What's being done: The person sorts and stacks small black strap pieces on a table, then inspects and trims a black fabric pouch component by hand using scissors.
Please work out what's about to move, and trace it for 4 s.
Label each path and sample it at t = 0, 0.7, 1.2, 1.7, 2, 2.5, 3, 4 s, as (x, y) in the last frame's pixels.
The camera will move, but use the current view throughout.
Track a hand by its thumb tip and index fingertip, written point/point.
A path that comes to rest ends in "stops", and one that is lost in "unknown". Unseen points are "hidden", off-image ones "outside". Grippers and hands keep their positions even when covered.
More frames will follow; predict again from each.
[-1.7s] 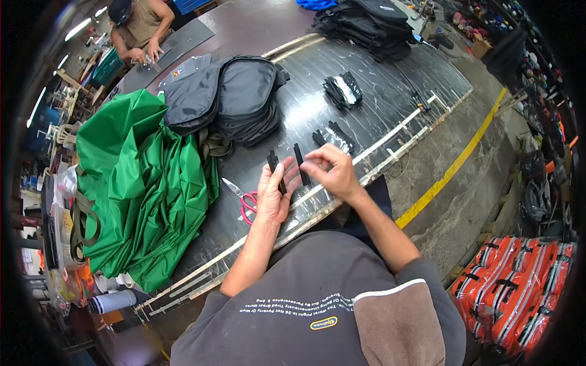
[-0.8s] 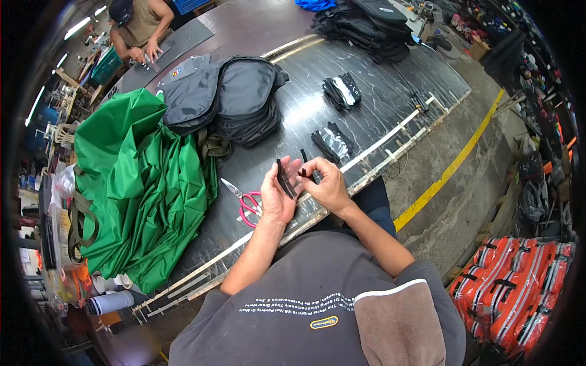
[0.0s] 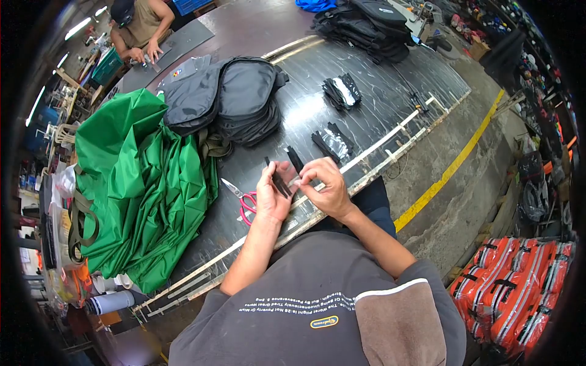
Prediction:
thick bundle of black straps: (342, 91) (342, 91) (342, 91) (342, 91) (342, 91) (342, 91) (342, 91) (331, 96)
small stack of black straps: (332, 143) (332, 143) (332, 143) (332, 143) (332, 143) (337, 138) (325, 134) hidden
handful of black strap pieces: (278, 179) (269, 181) (288, 175) (295, 184) (279, 182) (319, 140) hidden hidden
left hand: (270, 163)/(275, 163) (255, 165)/(262, 159) (276, 165)/(284, 162) (278, 164)/(280, 161) (266, 162)/(265, 158) (321, 128)/(319, 127) (322, 135)/(312, 126) (315, 128)/(311, 122)
right hand: (300, 182)/(306, 176) (318, 157)/(321, 153) (318, 150)/(318, 143) (309, 175)/(304, 169) (333, 129)/(333, 125) (354, 116)/(346, 127) (332, 140)/(337, 127) (333, 91)/(345, 94)

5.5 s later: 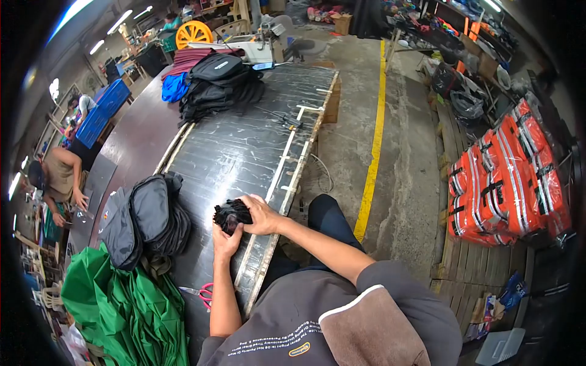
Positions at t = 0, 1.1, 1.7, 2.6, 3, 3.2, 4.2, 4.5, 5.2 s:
thick bundle of black straps: (233, 215) (220, 177) stops
left hand: (242, 225)/(225, 206) (223, 184)/(213, 174) (223, 185)/(212, 174) (222, 186)/(217, 177) stops
right hand: (243, 228)/(235, 199) (447, 356)/(455, 339) (454, 298)/(422, 299) (245, 233)/(241, 219) (248, 235)/(247, 221) stops

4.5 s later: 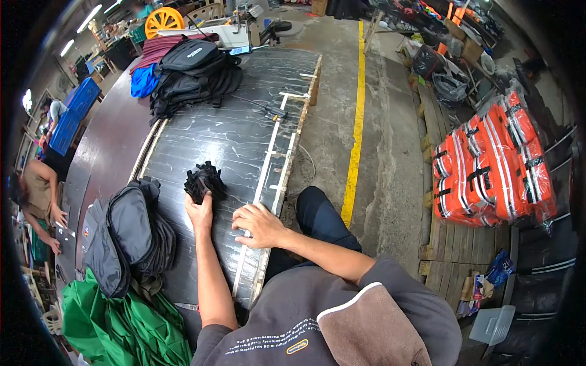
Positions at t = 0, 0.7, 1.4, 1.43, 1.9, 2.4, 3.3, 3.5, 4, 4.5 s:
thick bundle of black straps: (204, 182) (204, 182) (202, 184) (203, 183) (196, 182) (192, 181) (191, 192) (200, 211) (134, 169) (116, 171)
left hand: (208, 192)/(201, 184) (208, 192)/(201, 183) (205, 193)/(202, 190) (205, 193)/(203, 190) (203, 189)/(192, 184) (200, 188)/(190, 187) (201, 199)/(200, 197) (219, 219)/(210, 211) (225, 244)/(196, 229) (223, 243)/(198, 228)
right hand: (239, 240)/(238, 229) (239, 240)/(239, 229) (239, 240)/(238, 228) (239, 240)/(238, 228) (239, 240)/(238, 228) (239, 239)/(238, 229) (228, 228)/(233, 182) (211, 214)/(210, 192) (141, 152)/(144, 156) (115, 161)/(127, 150)

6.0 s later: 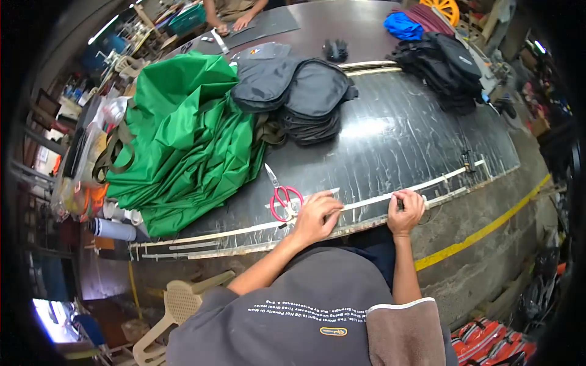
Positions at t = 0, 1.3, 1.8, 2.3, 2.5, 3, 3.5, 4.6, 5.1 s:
pink-handled scissors: (280, 193) (378, 168) (380, 174) (399, 166) (415, 164) (426, 213) (419, 198) (401, 219) (398, 229)
black fabric pouch panel: (264, 83) (264, 83) (264, 83) (264, 83) (265, 75) (335, 176) (336, 196) (322, 197) (341, 188)
left hand: (338, 214)/(339, 206) (238, 210)/(230, 203) (241, 222)/(231, 218) (283, 166)/(280, 149) (277, 106)/(275, 85) (276, 189)/(290, 179) (358, 218)/(359, 192) (286, 250)/(292, 248) (337, 243)/(335, 242)
right hand: (395, 197)/(397, 196) (377, 182)/(386, 171) (379, 185)/(386, 171) (397, 173)/(404, 171) (412, 170)/(416, 163) (417, 211)/(425, 202) (417, 206)/(426, 201) (390, 225)/(398, 220) (386, 237)/(396, 230)

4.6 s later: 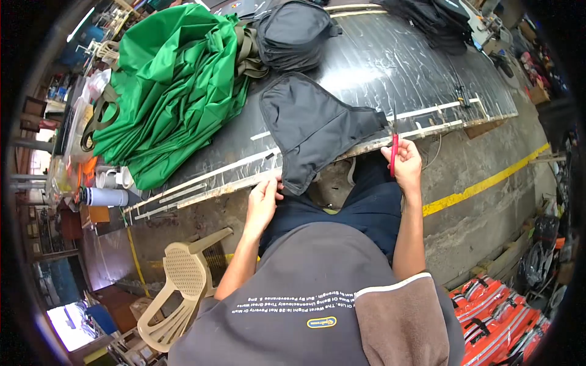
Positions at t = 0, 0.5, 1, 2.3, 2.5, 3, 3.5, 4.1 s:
pink-handled scissors: (395, 142) (392, 152) (379, 193) (413, 109) stops
black fabric pouch panel: (309, 126) (328, 113) (333, 107) (314, 94) (324, 118) (324, 135) stops
left hand: (274, 180)/(281, 179) (328, 166)/(326, 168) (340, 160)/(335, 163) (284, 104)/(284, 95) (286, 130)/(286, 131) (281, 161)/(276, 163) (287, 138)/(286, 140) (288, 147)/(288, 150)
right hand: (384, 148)/(392, 144) (380, 159)/(390, 153) (372, 206)/(391, 190) (390, 148)/(390, 144) (371, 141)/(368, 135) (360, 148)/(364, 138) (366, 142)/(369, 134) (314, 153)/(320, 154)

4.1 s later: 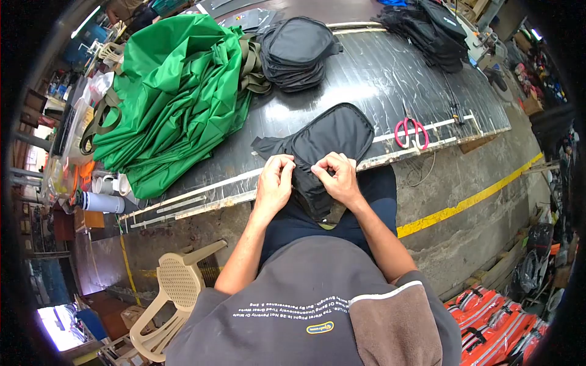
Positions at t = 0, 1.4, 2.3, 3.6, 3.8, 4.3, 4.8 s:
small dark thread snips: (457, 114) (456, 112) (339, 160) (323, 164) (322, 166) (322, 167) (326, 170)
left hand: (290, 164)/(289, 166) (300, 168)/(299, 171) (301, 171)/(299, 171) (300, 175)/(299, 175) (301, 175)/(300, 175) (302, 178)/(300, 177) (302, 181)/(299, 179)
right hand: (314, 170)/(320, 171) (442, 113)/(451, 108) (334, 165)/(337, 152) (325, 167)/(326, 158) (325, 169)/(329, 165) (324, 169)/(325, 162) (328, 173)/(330, 166)

